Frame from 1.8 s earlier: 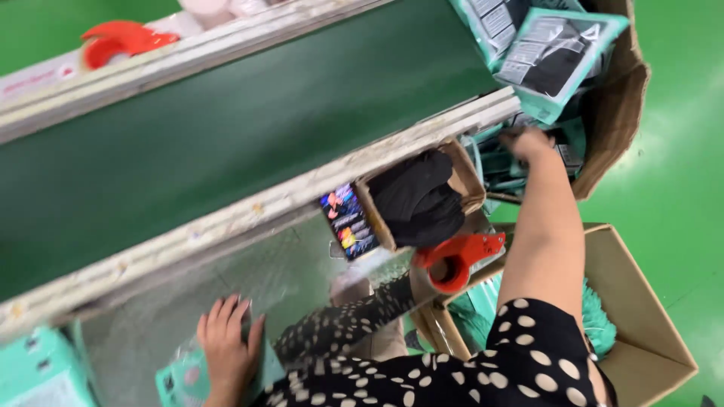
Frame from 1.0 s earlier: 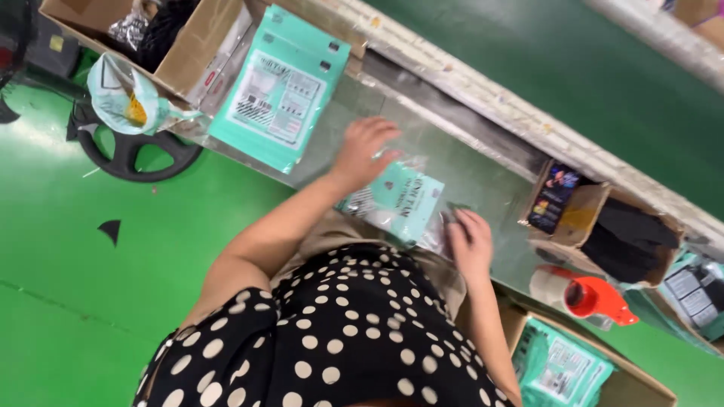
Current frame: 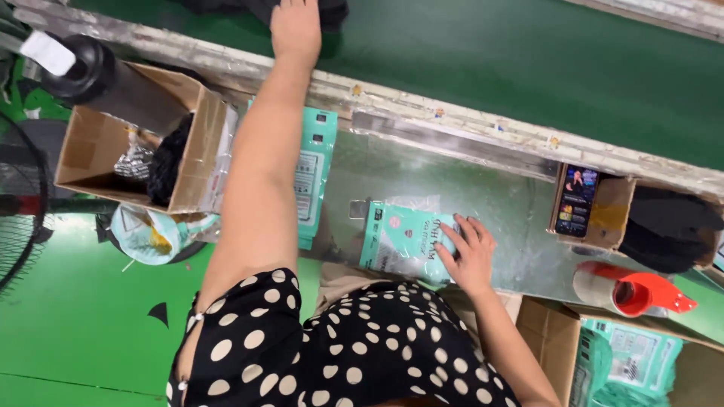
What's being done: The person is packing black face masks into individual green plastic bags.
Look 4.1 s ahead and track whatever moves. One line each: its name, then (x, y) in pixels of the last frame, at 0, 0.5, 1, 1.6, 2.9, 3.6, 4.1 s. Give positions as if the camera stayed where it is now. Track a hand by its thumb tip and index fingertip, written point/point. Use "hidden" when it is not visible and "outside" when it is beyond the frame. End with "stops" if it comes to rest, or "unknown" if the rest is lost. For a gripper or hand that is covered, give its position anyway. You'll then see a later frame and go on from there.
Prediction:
stack of black face masks: (266, 9) (460, 234) (441, 251) (450, 229) (435, 266) (427, 270) (423, 221)
green plastic mask bag: (310, 181) (310, 181) (310, 181) (285, 209) (439, 281) (453, 294) (441, 242)
left hand: (309, 14)/(307, 4) (424, 234)/(420, 192) (422, 235)/(435, 207) (308, 161)/(300, 159) (446, 227)/(444, 223) (445, 232)/(438, 228) (422, 190)/(421, 173)
right hand: (437, 247)/(444, 228) (448, 232)/(468, 204) (429, 245)/(436, 217) (440, 234)/(438, 214) (415, 250)/(418, 238) (443, 225)/(442, 221) (478, 214)/(478, 216)

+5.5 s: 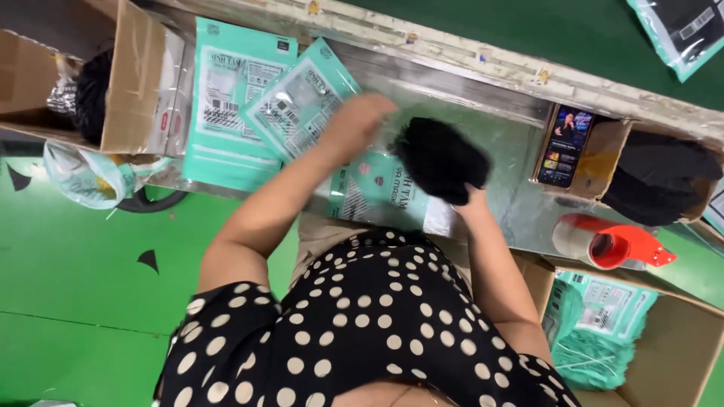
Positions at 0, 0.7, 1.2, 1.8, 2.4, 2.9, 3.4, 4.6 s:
stack of black face masks: (441, 158) (447, 169) (456, 165) (415, 175) (394, 188) (409, 178) (413, 177) (694, 25)
green plastic mask bag: (301, 102) (328, 117) (418, 106) (397, 172) (377, 176) (389, 180) (390, 180) (679, 19)
left hand: (375, 122)/(392, 108) (360, 116)/(355, 109) (394, 152)/(407, 146) (405, 133)/(400, 128) (418, 155)/(413, 151) (420, 167)/(418, 159) (417, 168)/(415, 158) unknown
right hand: (436, 170)/(435, 151) (435, 187)/(433, 169) (427, 182)/(435, 160) (401, 200)/(402, 181) (408, 194)/(405, 185) (423, 190)/(444, 133) (421, 170)/(423, 158) (459, 166)/(469, 151)

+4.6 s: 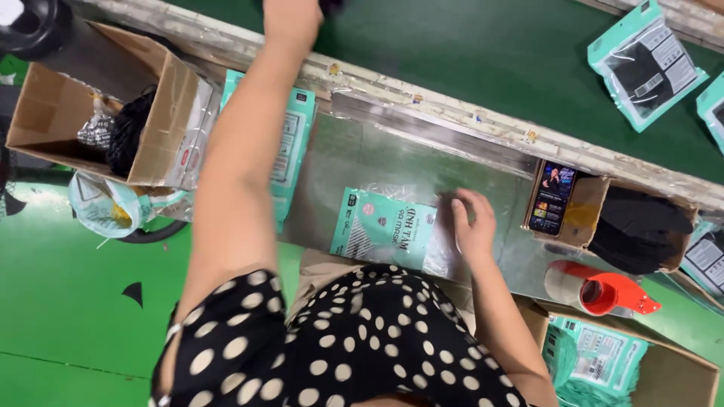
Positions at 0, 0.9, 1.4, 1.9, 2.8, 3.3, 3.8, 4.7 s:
stack of black face masks: hidden (421, 193) (406, 198) (441, 189) (423, 191) (444, 186) (421, 186) (387, 228)
green plastic mask bag: (285, 141) (285, 141) (285, 141) (263, 157) (259, 155) (360, 164) (382, 199) (388, 228)
right hand: (449, 205)/(458, 192) (405, 222)/(424, 182) (391, 218)/(414, 177) (422, 209)/(429, 187) (423, 212)/(438, 193) (422, 201)/(426, 183) (415, 213)/(415, 191) (417, 211)/(414, 205)

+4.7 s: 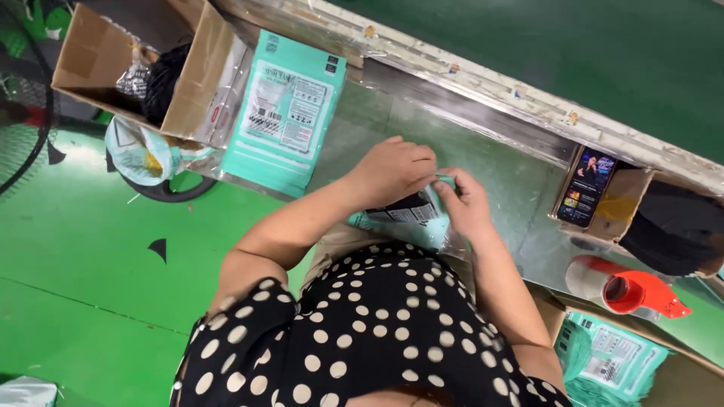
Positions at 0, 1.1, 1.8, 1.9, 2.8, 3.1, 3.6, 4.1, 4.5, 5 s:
stack of black face masks: (402, 203) (412, 181) (684, 68) stops
green plastic mask bag: (405, 201) (404, 189) (678, 70) stops
stack of black face masks: hidden outside outside outside (437, 167) (428, 183) (472, 172) (485, 160) (472, 164) (446, 173)
green plastic mask bag: (284, 111) (284, 111) (284, 111) (284, 111) (284, 111) (284, 111) (292, 113) (421, 138) (411, 162) (417, 170)
left hand: (430, 182)/(429, 173) (421, 175)/(415, 163) outside outside (409, 187)/(430, 133) (398, 170)/(412, 148) (319, 79)/(311, 69) (393, 184)/(404, 181) (427, 147)/(424, 111) (433, 149)/(430, 147)
right hand: (437, 186)/(436, 180) (441, 183)/(443, 183) (457, 173)/(466, 162) (458, 172)/(466, 160) (415, 195)/(434, 164) (419, 189)/(435, 163) (443, 188)/(450, 170) (446, 174)/(452, 163) (431, 185)/(439, 160) (418, 191)/(420, 177)

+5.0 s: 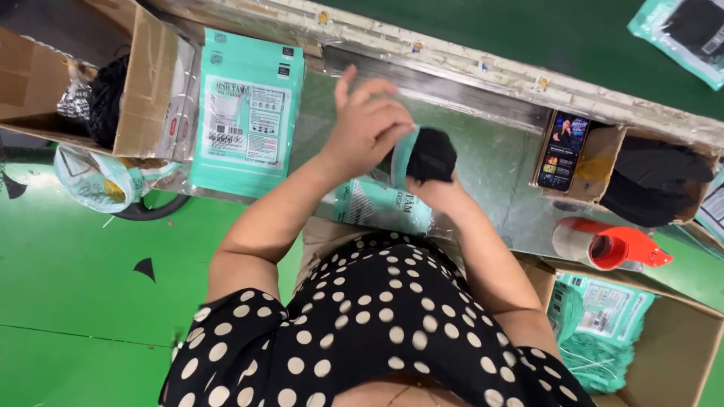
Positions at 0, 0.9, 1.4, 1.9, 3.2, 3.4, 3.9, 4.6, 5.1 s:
stack of black face masks: (424, 156) (405, 172) (451, 114) (655, 25) stops
green plastic mask bag: (394, 156) (385, 171) (459, 117) (650, 24) stops
stack of black face masks: hidden hidden hidden hidden (435, 155) (434, 153) (447, 131) (411, 136) (368, 177)
green plastic mask bag: (248, 115) (248, 115) (248, 115) (248, 115) (248, 115) (242, 117) (380, 95) (381, 142) (387, 176)
left hand: (409, 132)/(405, 131) (417, 153)/(416, 147) (378, 55)/(368, 24) unknown
right hand: (402, 177)/(402, 162) (426, 155)/(427, 150) (495, 146)/(492, 146) (464, 169)/(468, 162) (427, 160)/(425, 147) (430, 162)/(427, 149) (420, 155)/(420, 141) (410, 169)/(414, 165) (411, 164)/(415, 149)

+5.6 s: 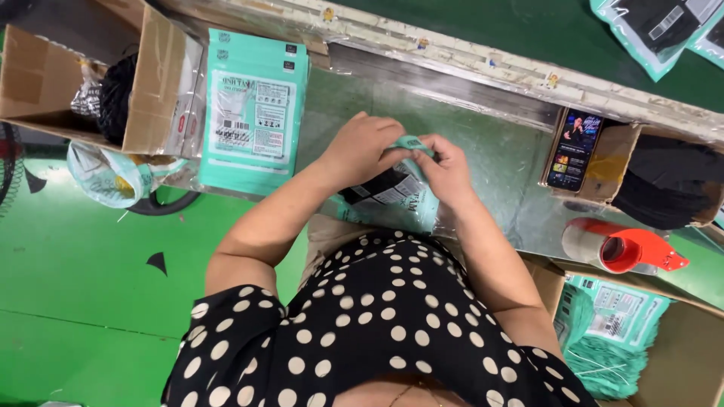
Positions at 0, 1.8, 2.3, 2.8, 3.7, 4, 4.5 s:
stack of black face masks: (376, 184) (615, 36) stops
green plastic mask bag: (385, 181) (608, 26) stops
stack of black face masks: hidden outside (435, 142) (425, 162) (460, 130) (437, 135) (382, 180)
green plastic mask bag: (253, 113) (253, 113) (253, 113) (253, 113) (352, 108) (371, 158) (366, 163)
left hand: (404, 156)/(400, 144) (367, 22)/(375, 17) (410, 170)/(419, 105) (370, 128)/(383, 111) (376, 155)/(383, 152) (395, 139)/(390, 105) (394, 133)/(393, 131)
right hand: (411, 157)/(410, 149) (456, 158)/(477, 137) (422, 169)/(446, 128) (430, 166)/(442, 139) (427, 149)/(435, 131) (429, 154)/(429, 137) (399, 179)/(398, 165)

